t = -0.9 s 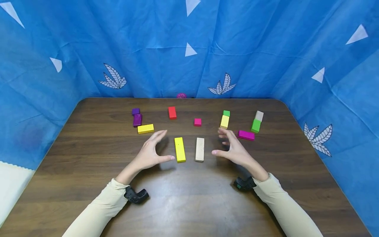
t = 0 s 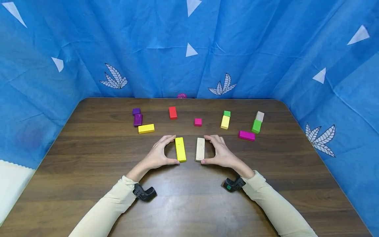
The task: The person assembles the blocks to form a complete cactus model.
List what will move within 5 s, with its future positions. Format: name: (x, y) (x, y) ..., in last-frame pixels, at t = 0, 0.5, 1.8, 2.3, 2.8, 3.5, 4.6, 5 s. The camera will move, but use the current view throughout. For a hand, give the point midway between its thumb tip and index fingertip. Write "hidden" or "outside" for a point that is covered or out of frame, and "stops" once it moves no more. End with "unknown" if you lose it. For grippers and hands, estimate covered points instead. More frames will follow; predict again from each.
long yellow block: (181, 149) (181, 150) (183, 160) (193, 178) stops
long natural wood block: (200, 149) (202, 150) (203, 153) (197, 149) (194, 150) stops
left hand: (177, 150) (177, 150) (179, 161) (189, 178) stops
right hand: (202, 150) (203, 151) (205, 154) (199, 151) (195, 151) stops

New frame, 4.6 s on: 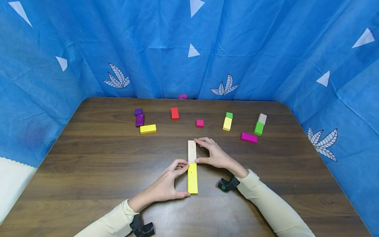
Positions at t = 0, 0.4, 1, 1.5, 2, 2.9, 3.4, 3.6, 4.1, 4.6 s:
small pink cube: (200, 123) (200, 123) (200, 123) (200, 123) (200, 123) (199, 125) (194, 133) (193, 134) (192, 137) (192, 137)
left hand: (190, 180) (190, 180) (190, 169) stops
right hand: (194, 151) (194, 151) (204, 129) (203, 123) (203, 123) (202, 125) (197, 133) (196, 134) (195, 137) (195, 137)

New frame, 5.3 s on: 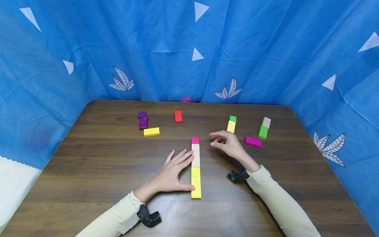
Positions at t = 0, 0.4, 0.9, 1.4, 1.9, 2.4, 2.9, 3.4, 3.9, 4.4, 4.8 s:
magenta rectangular block: (253, 142) (253, 142) (253, 142) (253, 142) (253, 141) (253, 141) (236, 143) (214, 148) (209, 151) stops
right hand: (211, 140) (251, 136) (265, 138) (262, 141) (261, 143) (261, 142) (243, 144) (220, 149) (214, 151) stops

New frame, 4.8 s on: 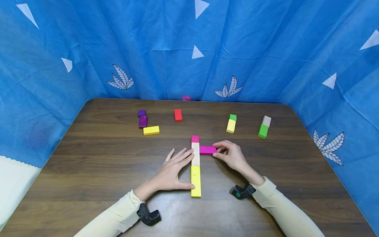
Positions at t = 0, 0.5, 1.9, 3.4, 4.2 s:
green rectangular block: (263, 131) (263, 131) (263, 131) (261, 132) (250, 129)
right hand: (213, 152) (213, 152) (270, 129) (266, 132) (255, 130)

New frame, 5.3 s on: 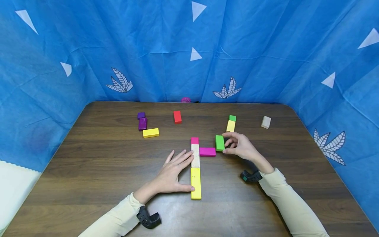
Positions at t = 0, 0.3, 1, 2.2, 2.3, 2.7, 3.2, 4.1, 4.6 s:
short natural wood block: (266, 122) (266, 122) (266, 122) (266, 122) (266, 122) (266, 122) (266, 122) (250, 119) (223, 127)
right hand: (223, 144) (222, 145) (221, 146) (242, 131) (254, 124) (273, 119) (271, 122) (254, 119) (227, 128)

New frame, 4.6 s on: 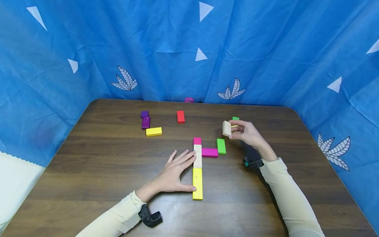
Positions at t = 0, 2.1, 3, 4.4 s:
short natural wood block: (227, 128) (220, 132) stops
right hand: (230, 129) (224, 134) (225, 134) (220, 145)

